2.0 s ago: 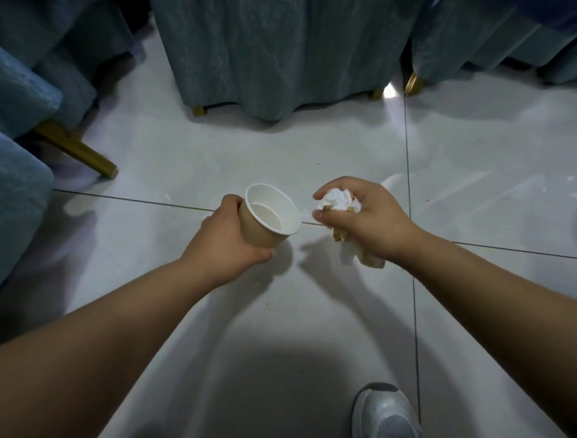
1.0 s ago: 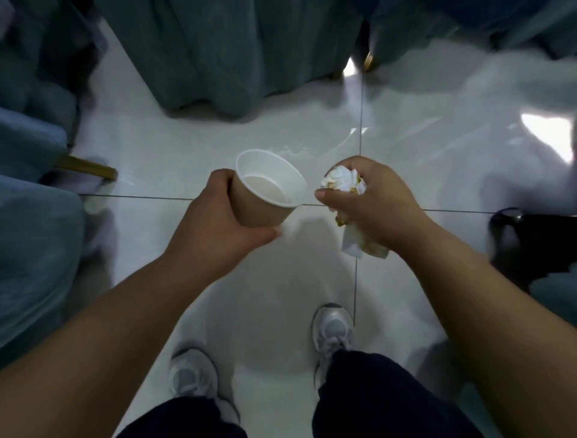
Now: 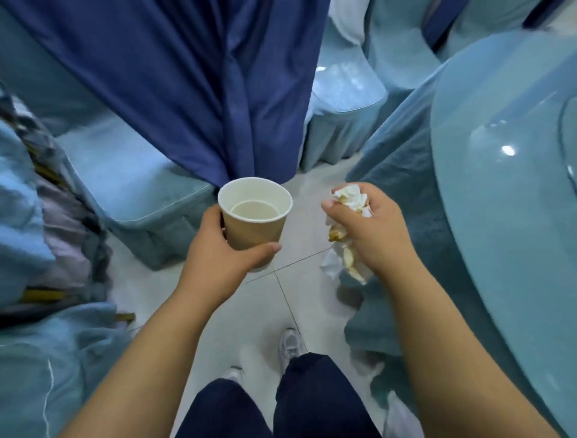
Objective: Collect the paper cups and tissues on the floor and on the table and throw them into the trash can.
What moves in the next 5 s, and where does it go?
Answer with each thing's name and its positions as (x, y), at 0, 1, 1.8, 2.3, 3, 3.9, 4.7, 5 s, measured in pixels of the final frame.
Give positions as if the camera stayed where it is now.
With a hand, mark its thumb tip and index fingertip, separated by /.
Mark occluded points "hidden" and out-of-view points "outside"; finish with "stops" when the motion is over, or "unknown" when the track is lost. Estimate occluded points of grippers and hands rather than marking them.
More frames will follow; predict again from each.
brown paper cup: (254, 218) hidden hidden hidden hidden hidden outside outside
wad of stained tissues: (348, 226) hidden hidden hidden hidden hidden outside outside

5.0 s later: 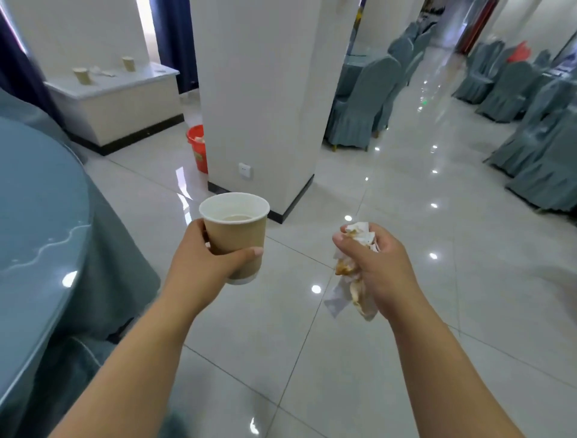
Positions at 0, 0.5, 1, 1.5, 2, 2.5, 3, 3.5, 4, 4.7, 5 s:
brown paper cup: (235, 235) (198, 179) (135, 144) (120, 118) (112, 95) (123, 86) (163, 96) (193, 120) (198, 133) stops
wad of stained tissues: (354, 268) (287, 175) (219, 126) (192, 108) (173, 86) (179, 86) (202, 101) (214, 124) (212, 137) stops
left hand: (258, 245)/(222, 214) (223, 143)/(193, 132) (159, 95)/(131, 89) (128, 65)/(107, 60) (121, 45)/(105, 39) (118, 37)/(108, 33) (151, 47)/(147, 46) (184, 71)/(183, 71) (193, 83)/(192, 86) (193, 78)/(192, 81) (187, 67)/(186, 71)
right hand: (335, 236)/(341, 237) (265, 124)/(270, 124) (193, 72)/(197, 73) (157, 50)/(161, 54) (144, 31)/(147, 38) (157, 43)/(161, 40) (177, 55)/(184, 56) (198, 77)/(206, 80) (204, 89)/(211, 93) (205, 92)/(209, 97) (199, 80)/(200, 81)

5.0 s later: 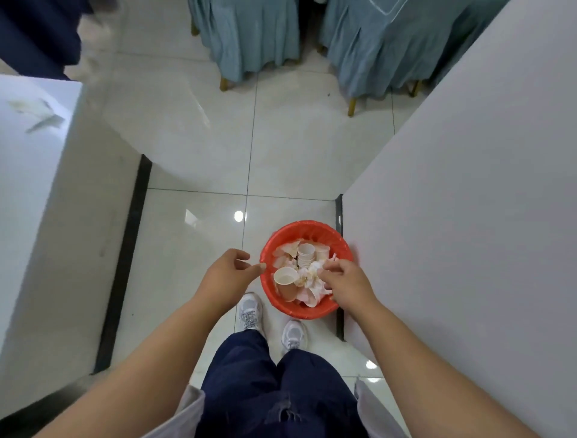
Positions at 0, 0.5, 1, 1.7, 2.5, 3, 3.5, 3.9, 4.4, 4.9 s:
left hand: (264, 259)/(249, 253) (146, 308)/(140, 301) outside outside outside outside outside outside outside outside
right hand: (318, 270)/(321, 266) (229, 275)/(232, 271) outside outside outside outside outside outside outside outside

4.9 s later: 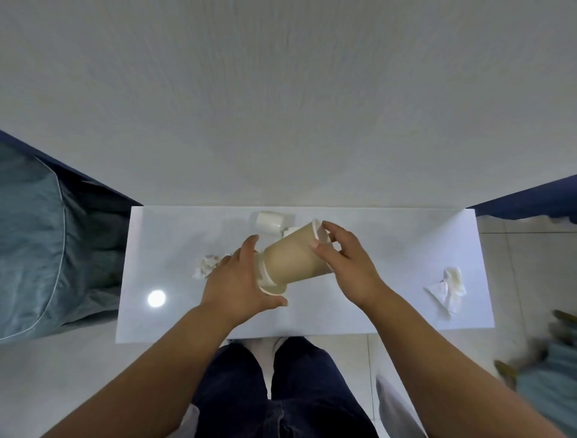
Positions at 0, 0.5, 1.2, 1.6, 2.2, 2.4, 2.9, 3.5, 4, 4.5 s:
brown paper cup: (267, 278) (217, 289) (208, 280) (197, 285) (181, 290) (174, 289) (183, 285) (225, 277) (310, 273) (372, 279)
brown paper cup: (296, 256) (223, 277) (209, 272) (199, 278) (183, 283) (176, 281) (184, 277) (227, 270) (313, 267) (376, 274)
small white cup: (270, 222) (270, 222) (272, 222) (249, 229) (182, 280) (175, 284) (182, 280) (224, 272) (307, 268) (368, 274)
crumpled stained tissue: (208, 266) (208, 266) (208, 266) (208, 266) (208, 266) (209, 266) (239, 258) (285, 258) (363, 275) (428, 286)
folded white tissue: (289, 231) (289, 231) (289, 231) (289, 231) (289, 231) (289, 231) (289, 231) (293, 251) (365, 286) (458, 282)
creased white tissue: (448, 290) (448, 290) (448, 290) (448, 290) (448, 290) (448, 290) (448, 290) (448, 290) (448, 290) (452, 274)
left hand: (291, 303)/(257, 234) (236, 311)/(209, 247) (219, 295)/(197, 247) (211, 298)/(186, 255) (193, 302)/(169, 261) (188, 300)/(162, 260) (195, 295)/(169, 255) (237, 291)/(219, 247) (322, 290)/(309, 241) (382, 300)/(374, 250)
right hand: (312, 239)/(321, 219) (259, 259)/(264, 254) (269, 231)/(278, 229) (254, 233)/(251, 237) (204, 266)/(202, 262) (211, 272)/(211, 247) (246, 265)/(241, 250) (284, 256)/(285, 246) (374, 279)/(371, 280) (442, 287)/(445, 284)

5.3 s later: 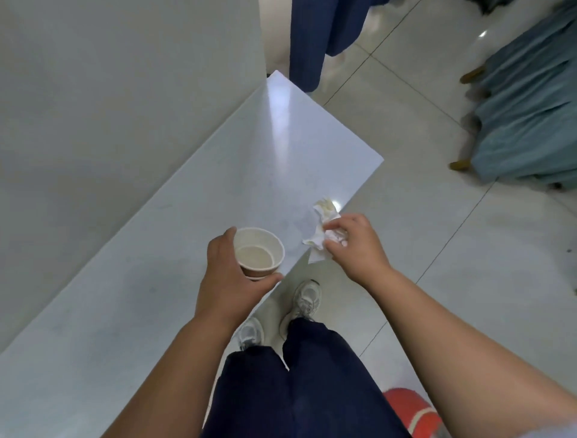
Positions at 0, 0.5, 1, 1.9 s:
brown paper cup: (256, 261) (315, 369) outside outside
brown paper cup: (257, 252) (320, 360) outside outside
small white cup: (255, 256) (315, 368) outside hidden
crumpled stained tissue: (317, 242) (389, 370) outside outside
folded white tissue: (334, 237) (416, 391) outside outside
creased white tissue: (325, 221) (400, 325) outside outside
left hand: (283, 275)/(237, 224) (339, 414)/(316, 317) outside outside
right hand: (328, 238)/(322, 225) (400, 379)/(408, 366) outside outside

